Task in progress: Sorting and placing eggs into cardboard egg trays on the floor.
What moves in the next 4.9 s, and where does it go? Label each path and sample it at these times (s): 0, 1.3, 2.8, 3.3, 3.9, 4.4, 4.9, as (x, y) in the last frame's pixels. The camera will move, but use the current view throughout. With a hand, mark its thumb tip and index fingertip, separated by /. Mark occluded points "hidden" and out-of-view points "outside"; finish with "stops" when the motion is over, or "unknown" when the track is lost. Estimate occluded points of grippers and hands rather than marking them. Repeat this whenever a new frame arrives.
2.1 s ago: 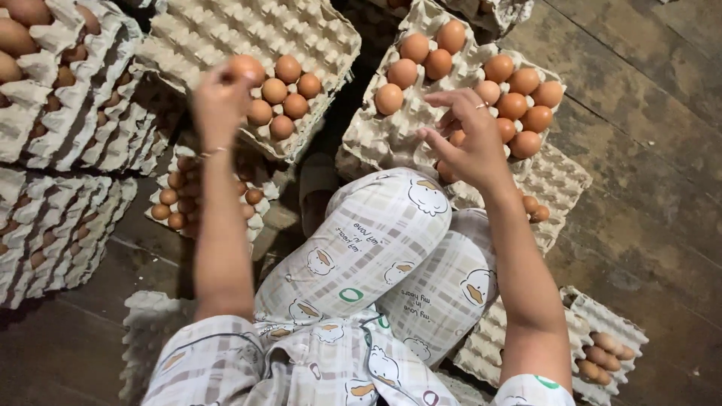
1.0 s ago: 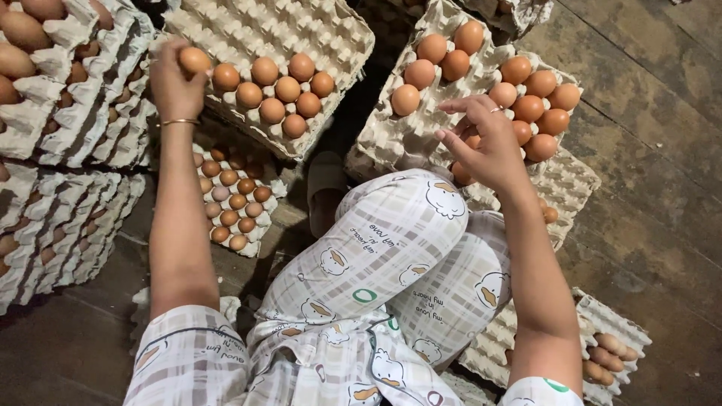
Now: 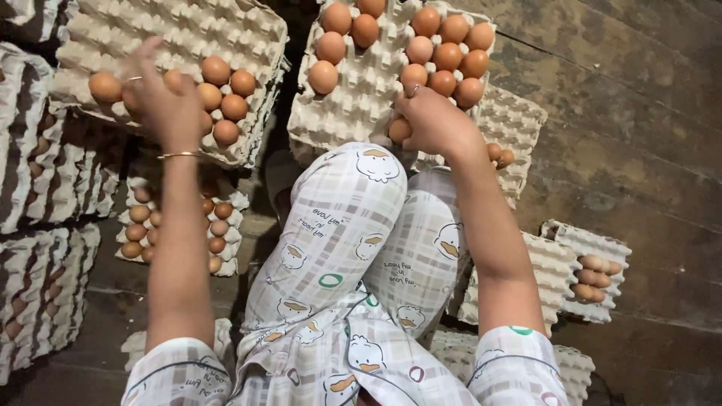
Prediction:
brown egg: (399, 131) (458, 88) (507, 154) (498, 144) (527, 147) stops
brown egg: (331, 47) (364, 102) (275, 88) (272, 87) (292, 96) (298, 96) (303, 99)
brown egg: (448, 56) (448, 56) (448, 56) (448, 56) (448, 56) (448, 56) (431, 42)
left hand: (179, 79)/(162, 42) (372, 48)/(380, 76) (311, 75)/(326, 61) (308, 73)/(322, 58) (322, 60)/(332, 65) (318, 64)/(328, 65) (317, 69)/(327, 69)
right hand: (414, 142)/(406, 113) (449, 47)/(429, 78) (491, 161)/(511, 152) (490, 154)/(502, 141) (505, 118)/(514, 102) (447, 54)/(462, 28) (422, 53)/(443, 45)

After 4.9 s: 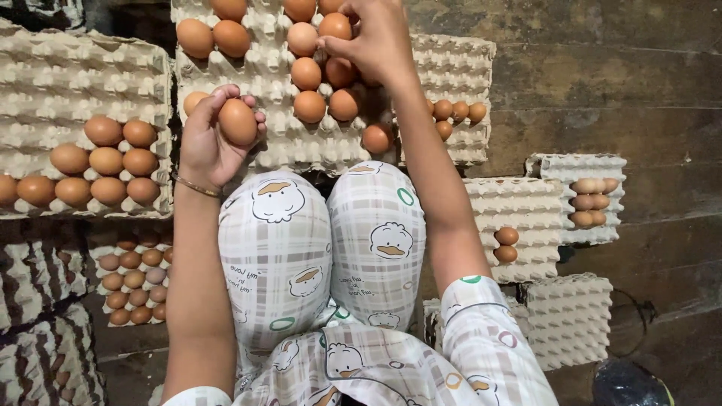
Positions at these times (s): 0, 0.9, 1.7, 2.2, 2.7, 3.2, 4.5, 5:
brown egg: (237, 121) (232, 122) (229, 124) (222, 119) (226, 113) (230, 113) (223, 110) (216, 115)
brown egg: (335, 28) (369, 50) (374, 48) (475, 93) (446, 119) (446, 121) (451, 126) (451, 126)
left hand: (221, 94)/(232, 91) (214, 96)/(225, 94) (212, 98)/(222, 94) (201, 93)/(213, 90) (206, 89)/(219, 88) (212, 88)/(223, 88) (203, 85)/(215, 82) (196, 90)/(208, 87)
right hand: (328, 43)/(347, 29) (389, 34)/(358, 16) (401, 33)/(372, 12) (471, 96)/(486, 81) (440, 129)/(451, 110) (446, 131)/(455, 110) (420, 65)/(426, 50) (341, 30)/(365, 10)

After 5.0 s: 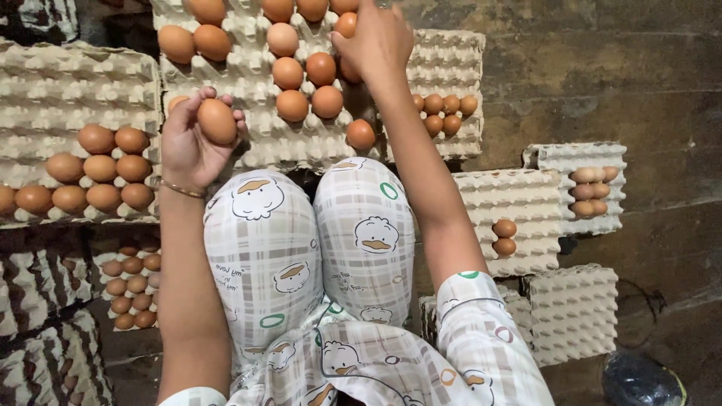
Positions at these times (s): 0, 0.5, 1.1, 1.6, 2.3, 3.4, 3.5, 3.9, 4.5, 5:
brown egg: (217, 121) (225, 117) (233, 117) (227, 118) (214, 129) hidden hidden (61, 86) (109, 97) (110, 96)
brown egg: (208, 8) (208, 8) outside (270, 10) (226, 75) (151, 94) stops
left hand: (197, 96)/(208, 93) (207, 90)/(217, 90) (217, 91)/(228, 90) (200, 85)/(218, 93) (199, 106)/(209, 87) (138, 96)/(129, 80) (142, 97)/(130, 77) (16, 59)/(65, 58) (121, 106)/(101, 78) (111, 103)/(98, 88)
right hand: (338, 33)/(362, 13) outside/(291, 23) (232, 19)/(242, 9) outside (231, 102)/(208, 60) (225, 100)/(195, 62) (226, 99)/(196, 61) (223, 97)/(200, 60) (242, 85)/(222, 49) (270, 40)/(264, 5)

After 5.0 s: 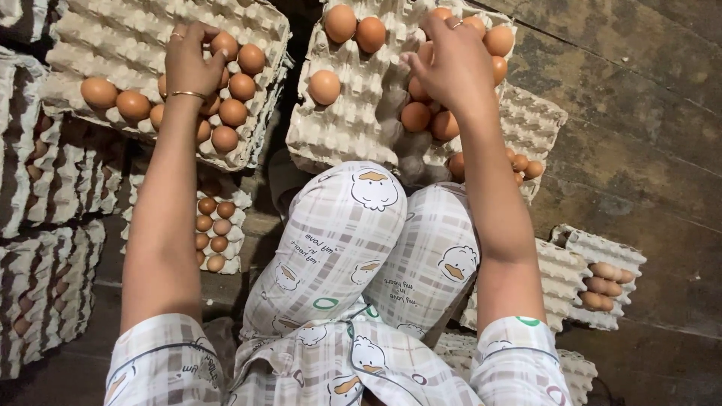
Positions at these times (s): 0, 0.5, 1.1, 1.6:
brown egg: (223, 46) (239, 46) stops
brown egg: (457, 91) (457, 91) (459, 88) (462, 44)
left hand: (219, 53)/(215, 35) (327, 32)/outside (455, 94)/(455, 70) (452, 56)/(468, 29)
right hand: (411, 57)/(423, 26) (513, 40)/(520, 31) (494, 100)/(517, 88) (478, 69)/(506, 66)

